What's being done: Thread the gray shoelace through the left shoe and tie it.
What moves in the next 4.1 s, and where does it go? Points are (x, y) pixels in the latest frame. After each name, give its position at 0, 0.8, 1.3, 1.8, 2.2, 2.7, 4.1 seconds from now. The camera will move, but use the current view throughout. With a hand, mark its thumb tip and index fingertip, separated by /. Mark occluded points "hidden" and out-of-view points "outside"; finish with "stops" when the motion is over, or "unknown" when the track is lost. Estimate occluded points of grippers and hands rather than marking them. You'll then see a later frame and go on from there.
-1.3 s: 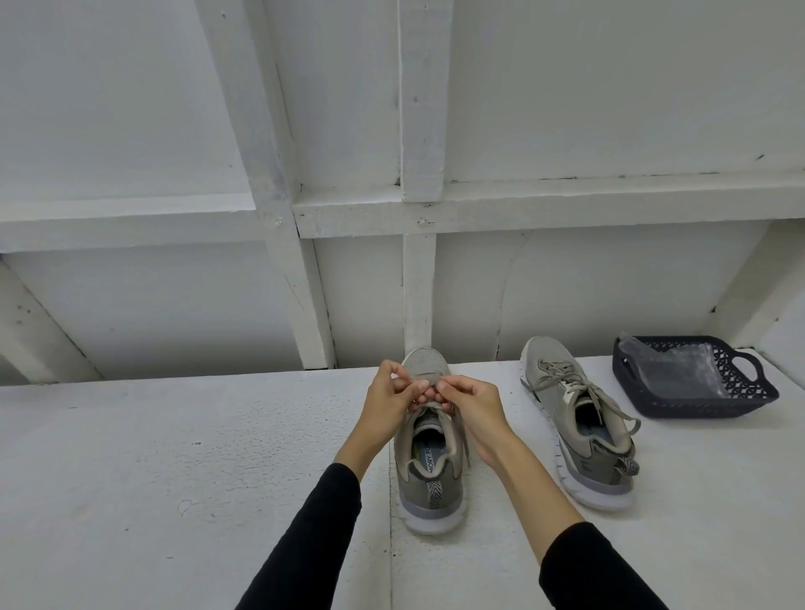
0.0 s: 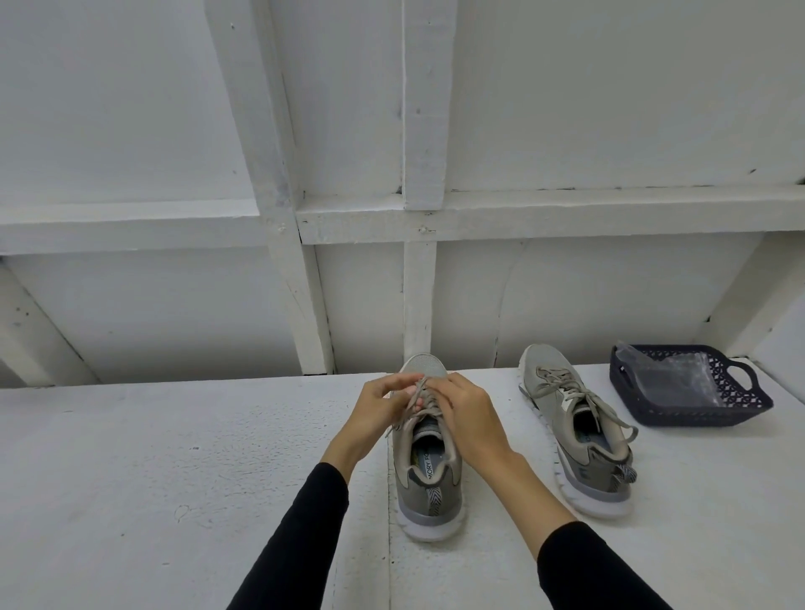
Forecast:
gray left sneaker: (428, 453) (428, 453) (428, 453) (430, 450) (447, 456) (467, 506) outside
gray right sneaker: (577, 429) (577, 429) (577, 429) (575, 422) (522, 463) (570, 548) outside
gray shoelace: (424, 397) (428, 405) (426, 404) (430, 408) (441, 416) (460, 459) outside
left hand: (415, 387)/(428, 378) (386, 417)/(384, 408) (390, 399)/(386, 393) (457, 481)/(425, 487) (473, 501)/(468, 484) (498, 540)/(489, 526) outside
right hand: (432, 389)/(425, 377) (472, 407)/(466, 405) (491, 409)/(482, 410) (566, 457)/(571, 436) (504, 495)/(514, 465) (548, 551)/(550, 539) outside

